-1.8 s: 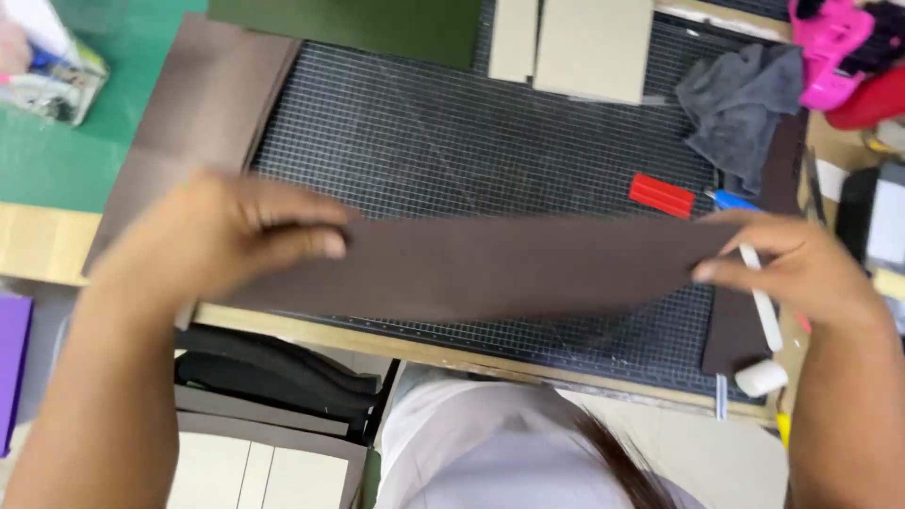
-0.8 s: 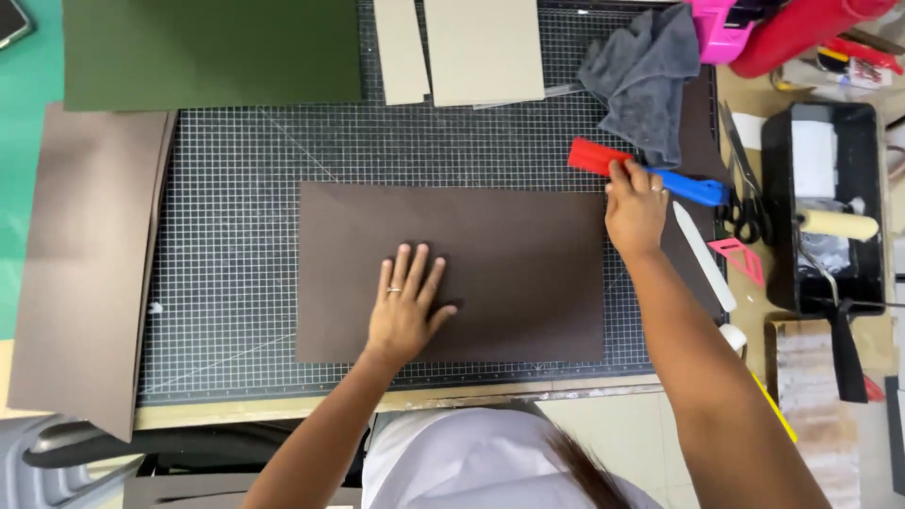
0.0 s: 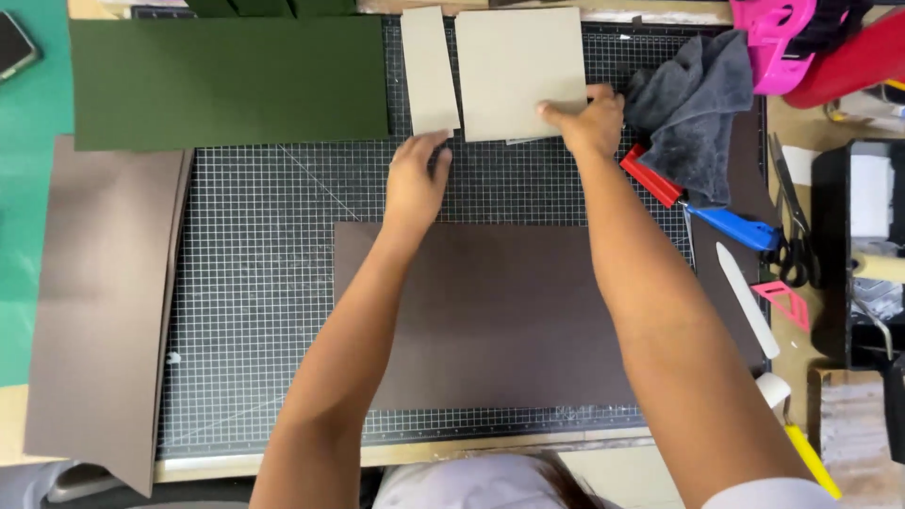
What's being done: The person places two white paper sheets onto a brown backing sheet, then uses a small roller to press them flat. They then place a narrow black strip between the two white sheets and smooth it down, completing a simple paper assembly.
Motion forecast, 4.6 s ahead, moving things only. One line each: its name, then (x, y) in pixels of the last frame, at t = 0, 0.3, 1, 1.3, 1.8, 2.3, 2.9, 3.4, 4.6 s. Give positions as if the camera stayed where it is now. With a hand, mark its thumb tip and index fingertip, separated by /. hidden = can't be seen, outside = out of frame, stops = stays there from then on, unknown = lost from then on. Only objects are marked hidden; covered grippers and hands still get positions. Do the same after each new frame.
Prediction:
square cream board: (520, 73) (527, 72) (532, 291) (596, 310) (583, 317) (586, 315) (586, 311) (585, 311) (591, 318)
square cream board: hidden hidden (468, 274) (421, 313) (444, 323) stops
narrow cream board strip: (428, 71) (428, 71) (428, 71) (428, 71) (428, 71) (435, 71) (431, 62) (438, 103) (524, 327)
left hand: (444, 151)/(446, 133) (462, 127)/(465, 100) (441, 315)/(431, 298) (374, 352)/(365, 339) (426, 242)/(407, 220) (433, 105)/(404, 75) (430, 99)/(397, 46) (418, 99)/(416, 106) (516, 346)/(498, 311)
right hand: (539, 107)/(586, 93) (548, 107)/(596, 91) (577, 312)/(593, 296) (632, 340)/(655, 331) (616, 347)/(640, 339) (622, 346)/(639, 335) (622, 341)/(640, 330) (623, 342)/(641, 331) (626, 351)/(645, 340)

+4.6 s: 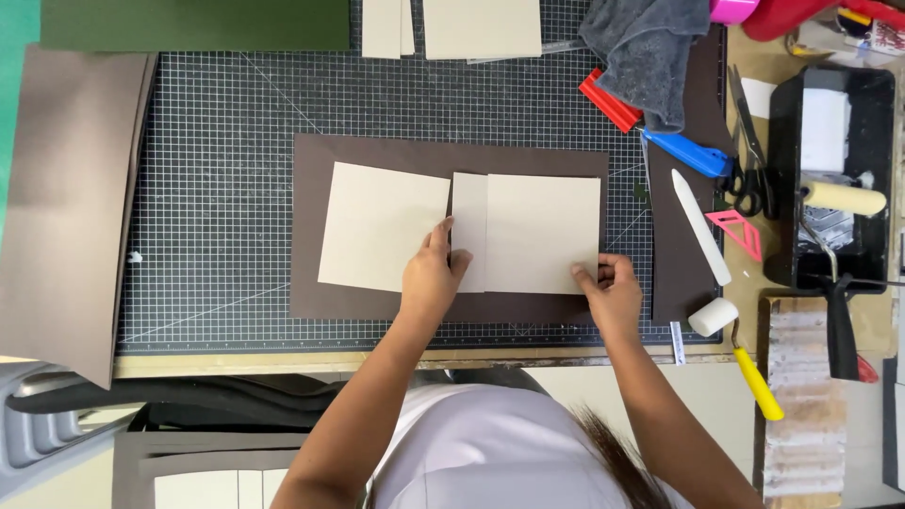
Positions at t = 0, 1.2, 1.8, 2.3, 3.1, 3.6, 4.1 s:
left hand: (466, 258)/(450, 224) (389, 283)/(337, 238) (398, 298)/(338, 239) (399, 295)/(336, 239) (390, 290)/(342, 239) (351, 275)/(334, 244) (352, 270)/(335, 241)

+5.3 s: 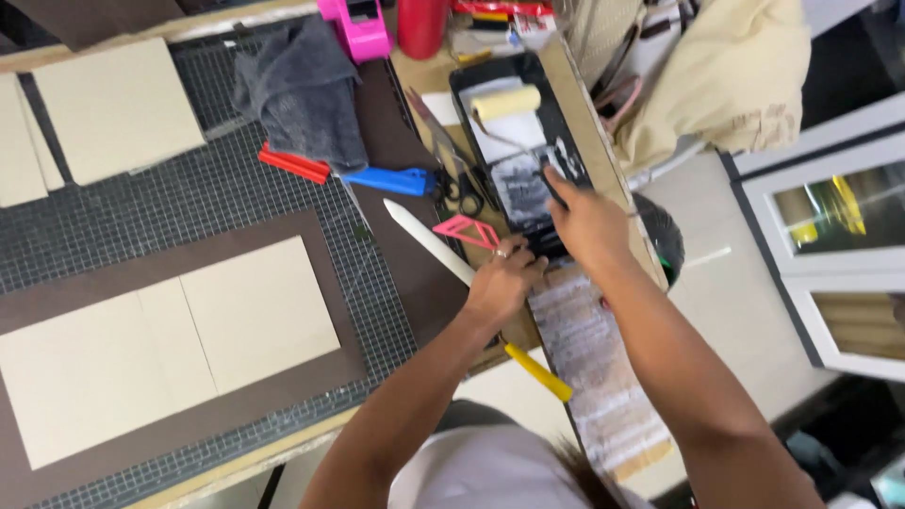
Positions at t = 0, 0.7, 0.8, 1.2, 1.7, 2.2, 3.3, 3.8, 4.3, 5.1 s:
cream roller with black handle: (526, 150) (544, 177) (558, 196) (560, 229) (548, 177) (562, 222) (330, 282) (298, 292) (344, 277) (357, 271)
left hand: (538, 271)/(544, 265) (539, 264)/(541, 263) (542, 268)/(543, 265) (544, 276)/(546, 264) (543, 275)/(545, 265) (546, 272)/(545, 267) (216, 385)/(180, 383) (232, 381)/(189, 377) (220, 391)/(178, 387) (223, 388)/(181, 386)
right hand: (554, 201)/(547, 168) (586, 226)/(575, 199) (612, 246)/(601, 224) (608, 265)/(596, 249) (586, 214)/(575, 191) (602, 252)/(594, 229) (397, 261)/(358, 262) (350, 279)/(327, 279) (411, 256)/(373, 253) (424, 245)/(386, 242)

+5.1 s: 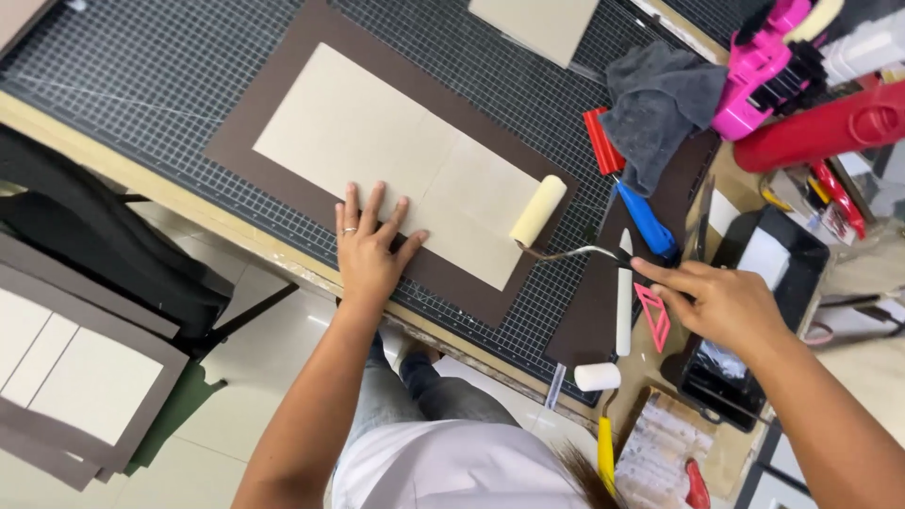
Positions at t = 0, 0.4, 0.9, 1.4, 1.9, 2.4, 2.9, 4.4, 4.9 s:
cream roller with black handle: (571, 253) (443, 167) (426, 161) (393, 140) (331, 107) (372, 129) (411, 155) (576, 260) (506, 269)
right hand: (663, 292)/(637, 262) (520, 199)/(499, 176) (503, 197)/(484, 172) (469, 169)/(453, 148) (408, 131)/(390, 108) (452, 160)/(433, 136) (484, 190)/(472, 170) (660, 305)/(638, 274) (580, 310)/(559, 291)

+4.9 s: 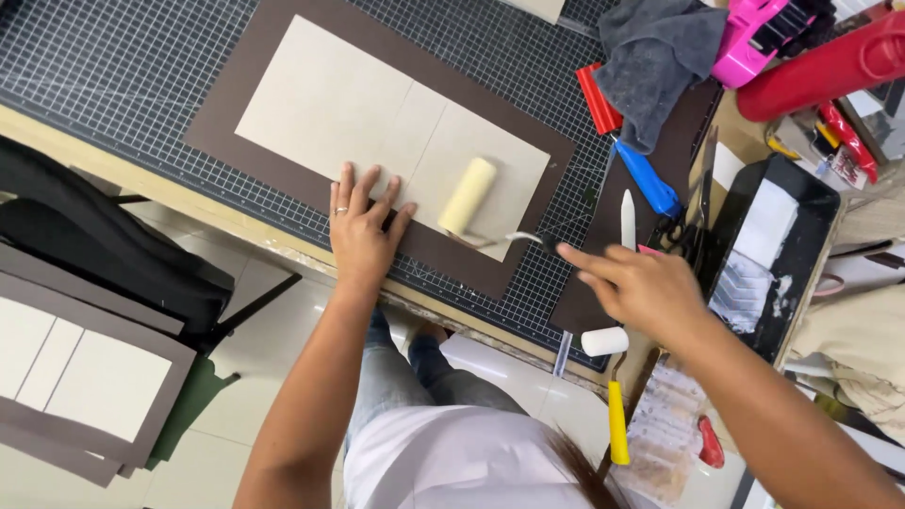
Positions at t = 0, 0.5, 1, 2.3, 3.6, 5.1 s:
cream roller with black handle: (505, 238) (512, 244) (456, 215) (285, 128) (291, 128) (532, 262)
left hand: (414, 206)/(400, 179) (413, 205)/(399, 179) (361, 193)/(367, 160) (210, 135)/(157, 72) (233, 134)/(132, 74) (232, 133)/(233, 120)
right hand: (584, 273)/(561, 255) (592, 280)/(581, 271) (545, 245)/(513, 216) (375, 155)/(347, 128) (381, 152)/(353, 125) (625, 308)/(592, 269)

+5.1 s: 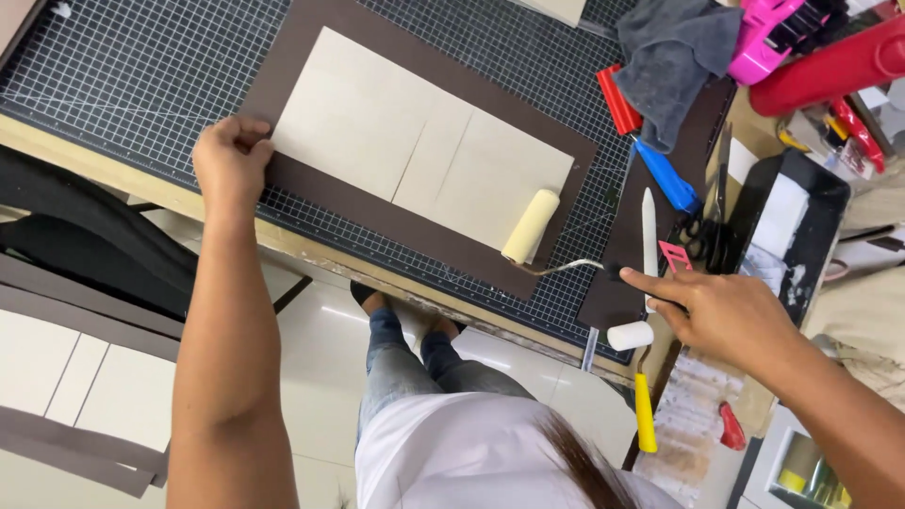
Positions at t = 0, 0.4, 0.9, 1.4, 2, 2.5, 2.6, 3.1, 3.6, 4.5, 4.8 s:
cream roller with black handle: (564, 266) (577, 271) (578, 257) (590, 275) (587, 278) (624, 261) (603, 253) (497, 276) (485, 278) (509, 212) (520, 190)
white bone folder: (649, 250) (649, 250) (655, 260) (668, 186) (516, 163) (524, 175) (525, 170) (482, 123) (481, 130) (475, 125) (473, 126)
left hand: (264, 146)/(266, 134) (308, 109)/(314, 76) (649, 222)/(657, 228) (606, 162)/(612, 162) (474, 147)/(467, 158) (454, 150)/(459, 169) (471, 140)/(463, 150) (444, 107)/(441, 112) (441, 110)/(435, 115) (433, 99)/(432, 116) (437, 101)/(436, 115)
right hand: (658, 308)/(624, 272) (670, 311)/(634, 279) (672, 309)/(645, 298) (669, 313)/(640, 293) (664, 313)/(636, 291) (687, 356)/(681, 308) (639, 352)/(637, 307) (494, 370)/(499, 343) (474, 369)/(486, 341) (503, 296)/(519, 265) (516, 267)/(528, 242)

